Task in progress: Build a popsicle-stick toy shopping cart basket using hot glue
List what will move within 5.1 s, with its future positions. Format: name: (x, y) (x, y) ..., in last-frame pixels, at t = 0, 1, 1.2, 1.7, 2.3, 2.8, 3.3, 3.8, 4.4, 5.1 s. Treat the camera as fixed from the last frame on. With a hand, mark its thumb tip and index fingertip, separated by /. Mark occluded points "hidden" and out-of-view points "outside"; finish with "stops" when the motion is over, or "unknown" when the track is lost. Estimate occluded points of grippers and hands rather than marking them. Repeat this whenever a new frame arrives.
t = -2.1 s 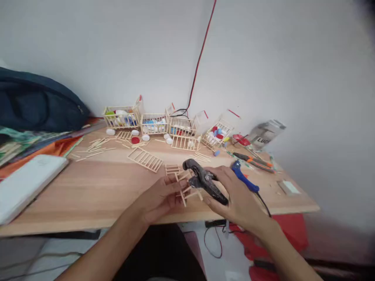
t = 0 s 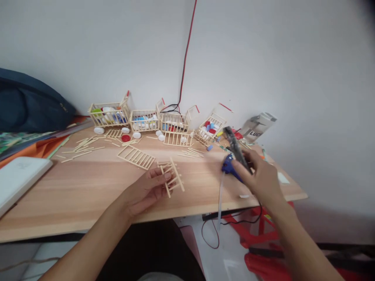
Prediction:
black cutting pliers: (237, 151) (248, 162) stops
short wooden ladder panel: (172, 177) (168, 170) (164, 168) (145, 162) (149, 152) (141, 159) (154, 154) (160, 157) (168, 148) (171, 145)
left hand: (175, 176)/(173, 175) (170, 167)/(171, 166) (164, 167)/(166, 166) (144, 162)/(147, 163) (139, 160)/(137, 150) (134, 156)/(136, 147) (145, 156)/(152, 141) (153, 159)/(161, 142) (120, 149)/(124, 149) (122, 147)/(122, 150)
right hand: (232, 161)/(234, 153) (246, 155)/(252, 155) (242, 149)/(239, 151) (159, 159)/(159, 162) (158, 151)/(162, 159) (158, 158)/(159, 159) (164, 153)/(160, 145) (163, 155)/(164, 157) (173, 150)/(178, 154) (178, 147)/(183, 151)

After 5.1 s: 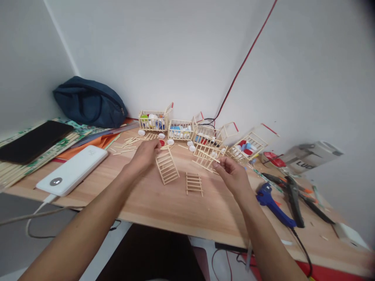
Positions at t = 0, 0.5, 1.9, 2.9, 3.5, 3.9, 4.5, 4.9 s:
short wooden ladder panel: (206, 158) (212, 159) (210, 163) stops
long wooden ladder panel: (167, 166) (186, 164) (183, 169) (184, 169) stops
left hand: (159, 150)/(159, 153) (183, 144)/(184, 145) (196, 160)/(196, 160) (201, 163)/(199, 162) stops
right hand: (213, 163)/(217, 167) (221, 162)/(223, 166) (220, 167)/(221, 170) stops

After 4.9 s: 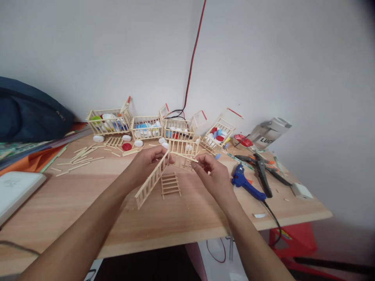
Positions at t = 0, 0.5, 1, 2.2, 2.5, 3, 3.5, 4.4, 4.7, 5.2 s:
long wooden ladder panel: (152, 179) (153, 177) (151, 177) (150, 176) (148, 174) (145, 174) (147, 175) (149, 175) (150, 176) (152, 177)
right hand: (195, 164)/(196, 167) (194, 164)/(196, 168) (194, 166)/(195, 168) (191, 167)/(194, 171) (191, 167)/(194, 171) (191, 167)/(194, 172) (190, 167)/(193, 172) (190, 169)/(193, 172) (191, 170)/(193, 174) (193, 170)/(196, 176)

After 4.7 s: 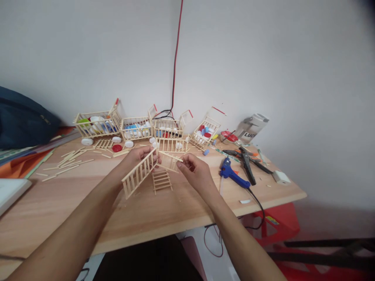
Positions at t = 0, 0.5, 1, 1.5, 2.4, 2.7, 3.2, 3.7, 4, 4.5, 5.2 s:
long wooden ladder panel: (140, 173) (142, 174) (143, 174) (142, 174) (137, 169) (138, 168) (139, 168) (140, 168) (141, 170) (140, 168) (149, 173)
left hand: (159, 157)/(157, 158) (162, 159)/(159, 160) (164, 160)/(161, 161) (163, 159)/(161, 161) (151, 151)/(151, 153) (150, 152)/(150, 153) (153, 153)/(152, 155) (155, 155)/(155, 156) (157, 157)/(154, 157) (155, 158)/(155, 160) (158, 158)/(156, 157)
right hand: (179, 164)/(182, 168) (181, 164)/(184, 169) (182, 165)/(186, 170) (181, 165)/(184, 170) (180, 162)/(184, 167) (179, 161)/(184, 167) (175, 160)/(179, 166) (172, 161)/(177, 167) stops

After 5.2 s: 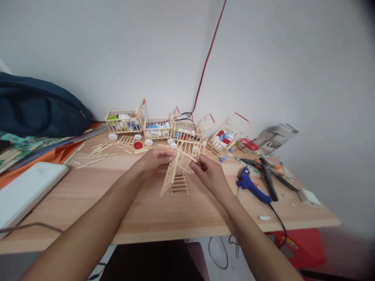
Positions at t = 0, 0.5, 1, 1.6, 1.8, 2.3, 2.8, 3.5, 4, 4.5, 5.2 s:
short wooden ladder panel: (185, 162) (184, 157) (185, 155) (185, 154) (185, 153) (187, 153) (188, 154) (189, 155) (187, 157) stops
long wooden ladder panel: (169, 173) (162, 164) (164, 162) (164, 161) (164, 161) (164, 161) (162, 160) (158, 158) (158, 162) stops
right hand: (192, 164)/(196, 170) (193, 161)/(198, 168) (192, 159)/(198, 166) (192, 158)/(196, 161) (193, 158)/(197, 161) (194, 153)/(196, 158) (195, 154)/(195, 157) (195, 152)/(195, 157) (196, 155)/(195, 158) stops

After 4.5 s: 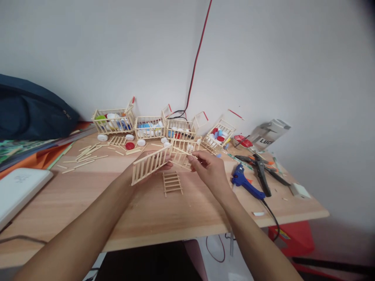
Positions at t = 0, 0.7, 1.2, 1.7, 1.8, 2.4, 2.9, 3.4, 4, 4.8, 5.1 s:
short wooden ladder panel: (181, 158) (180, 158) (181, 160) (186, 160) (186, 161) (187, 163) stops
long wooden ladder panel: (151, 165) (150, 164) (151, 161) (150, 159) (150, 159) (150, 159) (152, 161) (160, 156) (168, 155) (160, 151) (160, 151)
left hand: (170, 157)/(169, 156) (168, 157)/(169, 155) (168, 159)/(167, 156) (168, 158)/(168, 156) (168, 158)/(168, 156) (168, 160)/(168, 157) (170, 162)/(171, 159) (173, 163)/(173, 160) (180, 161)/(179, 158) (176, 156)/(174, 156) (176, 156)/(174, 155)
right hand: (189, 157)/(188, 161) (188, 157)/(187, 161) (189, 158)/(188, 162) (192, 157)/(191, 162) (192, 157)/(192, 164) (191, 160)/(194, 167) (185, 154)/(181, 154) (179, 152)/(182, 160) (188, 150)/(185, 154) (247, 185)/(247, 181) (246, 185)/(247, 180)

